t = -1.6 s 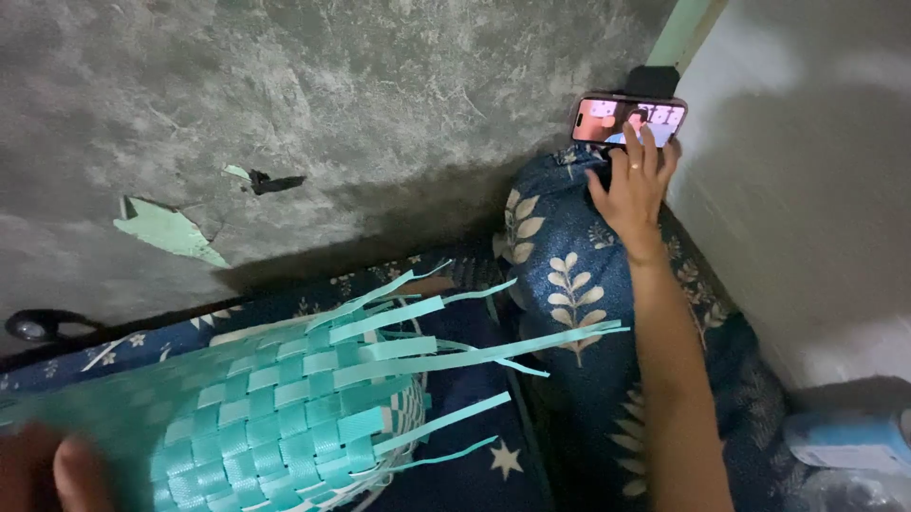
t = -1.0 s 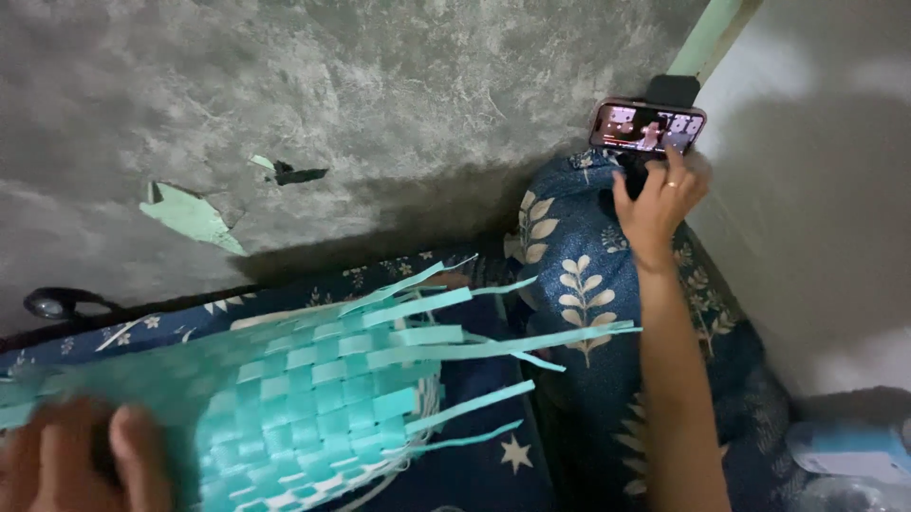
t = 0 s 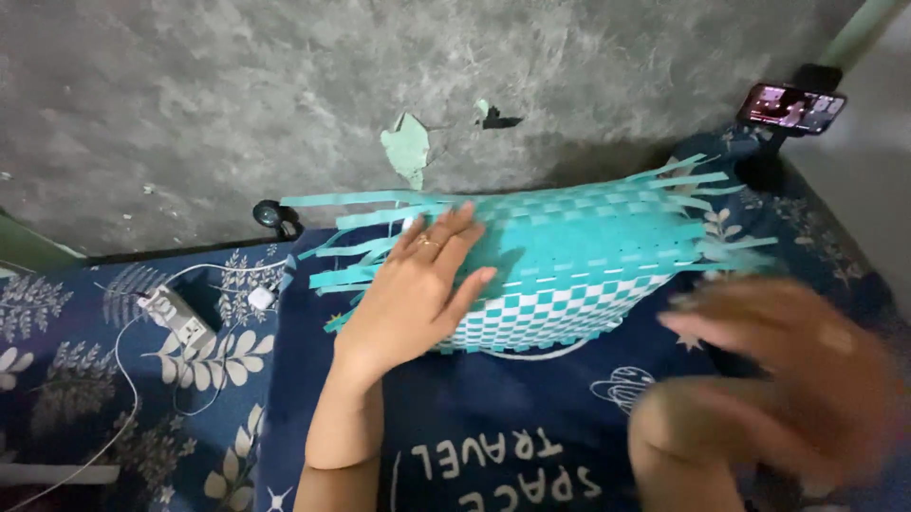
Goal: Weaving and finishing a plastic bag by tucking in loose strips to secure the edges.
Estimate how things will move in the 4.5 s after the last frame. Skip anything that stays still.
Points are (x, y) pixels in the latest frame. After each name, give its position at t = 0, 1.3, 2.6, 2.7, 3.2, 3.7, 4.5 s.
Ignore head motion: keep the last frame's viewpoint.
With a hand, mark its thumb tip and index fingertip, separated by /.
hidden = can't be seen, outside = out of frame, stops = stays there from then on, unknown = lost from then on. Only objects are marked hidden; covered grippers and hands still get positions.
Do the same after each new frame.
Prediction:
teal and white woven plastic bag: (541, 270) (535, 283) (508, 207) (501, 176) (530, 248) (530, 286) (512, 311)
left hand: (488, 279)/(484, 229) (453, 271)/(436, 247) (452, 237)/(388, 182) (430, 231)/(355, 181) (470, 272)/(423, 216) (502, 320)/(501, 222) (494, 328)/(481, 225)
right hand: (759, 414)/(681, 325) (617, 317)/(626, 204) (754, 287)/(784, 261) (745, 253)/(757, 233) (731, 291)/(730, 277) (747, 341)/(743, 345) (709, 368)/(709, 378)

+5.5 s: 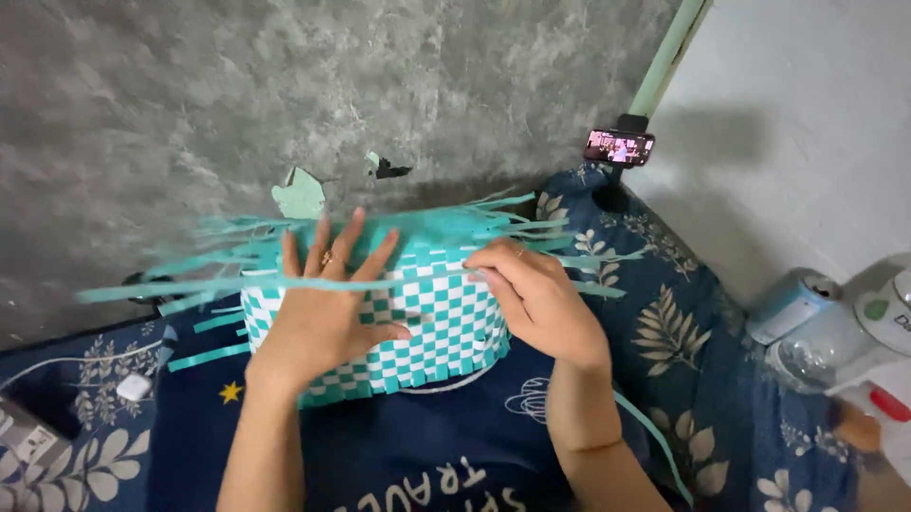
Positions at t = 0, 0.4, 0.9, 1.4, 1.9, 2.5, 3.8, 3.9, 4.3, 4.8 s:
teal and white woven plastic bag: (382, 306) (385, 286) (394, 281) (401, 288) (390, 281) (381, 287) stops
long teal plastic strip: (455, 273) (464, 248) (454, 257) (451, 285) (443, 252) (523, 246) (508, 242) stops
left hand: (407, 338)/(397, 234) (412, 245)/(387, 222) (395, 219)/(363, 176) (373, 260)/(380, 258) (423, 265)/(421, 223) (419, 309)/(408, 210) (422, 304)/(409, 208) (421, 304)/(410, 209) (422, 305)/(413, 212) (431, 307)/(421, 214)
right hand: (483, 273)/(467, 269) (504, 257)/(474, 260) (491, 267)/(483, 265) (501, 275)/(471, 251) (459, 260)/(429, 242) (533, 247)/(524, 251) (512, 241)/(518, 255) (509, 240)/(519, 259) (495, 235)/(505, 252) (506, 237)/(504, 252)

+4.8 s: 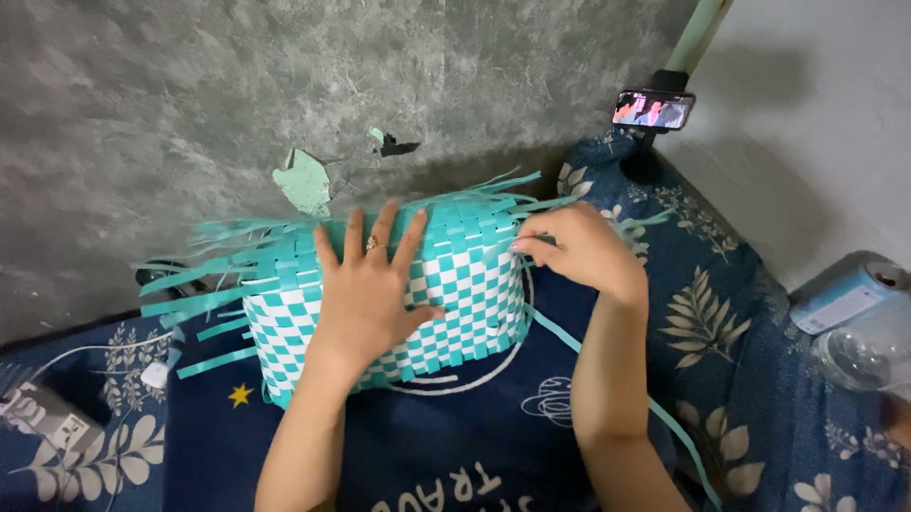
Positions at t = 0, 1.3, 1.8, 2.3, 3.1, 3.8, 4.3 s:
long teal plastic strip: (518, 246) (483, 270) (519, 265) (533, 261) (506, 257) stops
left hand: (436, 316)/(421, 214) (444, 325)/(428, 220) (468, 331)/(437, 233) (466, 319)/(452, 225) (469, 310)/(436, 219) (467, 296)/(460, 221) (468, 298)/(461, 223)
right hand: (519, 237)/(517, 253) (474, 270)/(487, 277) (529, 265)/(530, 272) (540, 248)/(569, 272) (518, 264)/(529, 272) (510, 250)/(535, 267) (517, 254)/(538, 271)

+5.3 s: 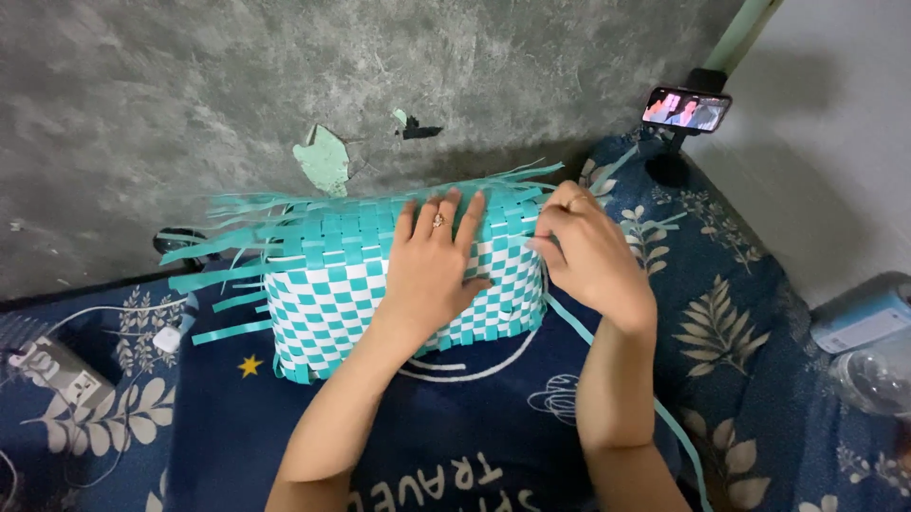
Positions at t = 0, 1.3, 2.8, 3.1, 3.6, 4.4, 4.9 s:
teal and white woven plastic bag: (406, 282) (405, 284) (392, 290) (408, 288) (413, 291) (395, 292) (425, 287)
long teal plastic strip: (534, 243) (521, 257) (471, 273) (439, 276) (438, 280) (431, 287) (462, 290)
left hand: (484, 284)/(480, 196) (499, 286)/(473, 217) (465, 278)/(448, 297) (389, 309)/(364, 342) (373, 268)/(358, 292) (351, 313)/(344, 324) (427, 299)/(413, 313)
right hand: (532, 237)/(543, 243) (521, 255)/(536, 251) (474, 293)/(460, 213) (497, 283)/(481, 204) (508, 310)/(495, 203) (498, 291)/(474, 207) (507, 305)/(501, 245)

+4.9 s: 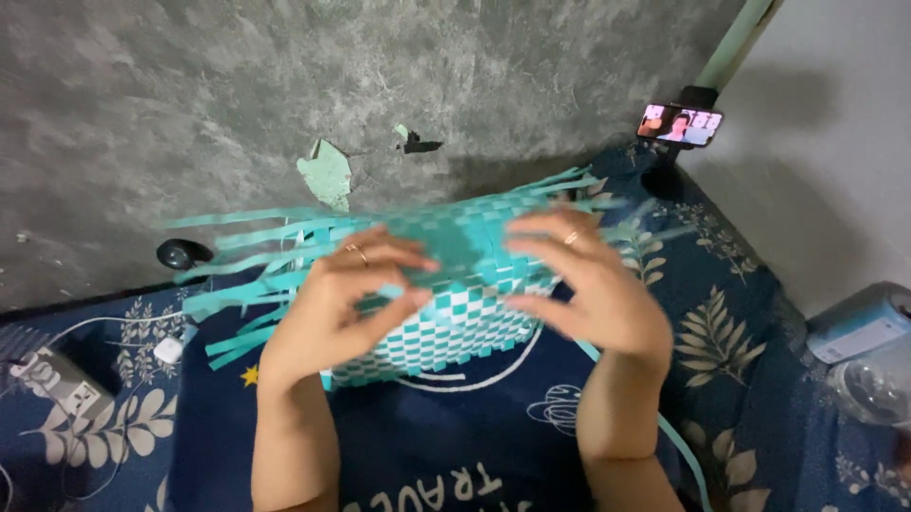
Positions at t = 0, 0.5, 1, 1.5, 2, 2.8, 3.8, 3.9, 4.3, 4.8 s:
teal and white woven plastic bag: (427, 289) (429, 302) (438, 291) (451, 299) (436, 294) (432, 298) (420, 296) stops
long teal plastic strip: (463, 292) (471, 308) (495, 331) (500, 336) (496, 334) (491, 330) hidden hidden hidden hidden
light blue drink can: (860, 326) (860, 326) (860, 326) (880, 327) (872, 306) outside outside outside outside outside
left hand: (429, 300)/(416, 314) (455, 285)/(465, 287) (473, 309)/(468, 312) (475, 309)/(470, 309) (472, 312)/(470, 307) (464, 307)/(463, 304) (463, 308)/(463, 294) (462, 305)/(455, 302) (459, 301)/(463, 289) (458, 298)/(462, 289)
right hand: (507, 307)/(501, 250) (494, 315)/(465, 316) (621, 265)/(615, 242) (837, 333)/(880, 335) (849, 320)/(888, 314) outside/(542, 461) outside outside outside outside

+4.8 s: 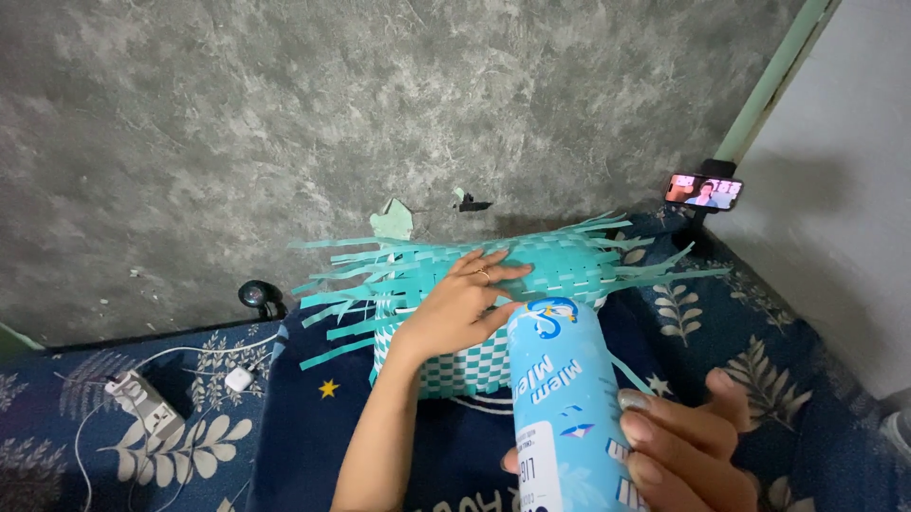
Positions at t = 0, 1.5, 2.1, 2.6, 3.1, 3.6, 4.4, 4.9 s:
teal and white woven plastic bag: (484, 309) (487, 309) (486, 310) (489, 312) (496, 308) (514, 304) (529, 304) (527, 305)
light blue drink can: (569, 410) (582, 414) (587, 414) (595, 414) (624, 439) (899, 333) outside outside
right hand: (640, 498)/(639, 463) outside/(654, 466) outside/(662, 471) (644, 509)/(675, 473) (634, 432)/(672, 387) (848, 330)/outside (879, 353)/(895, 344) (866, 375)/(884, 367)

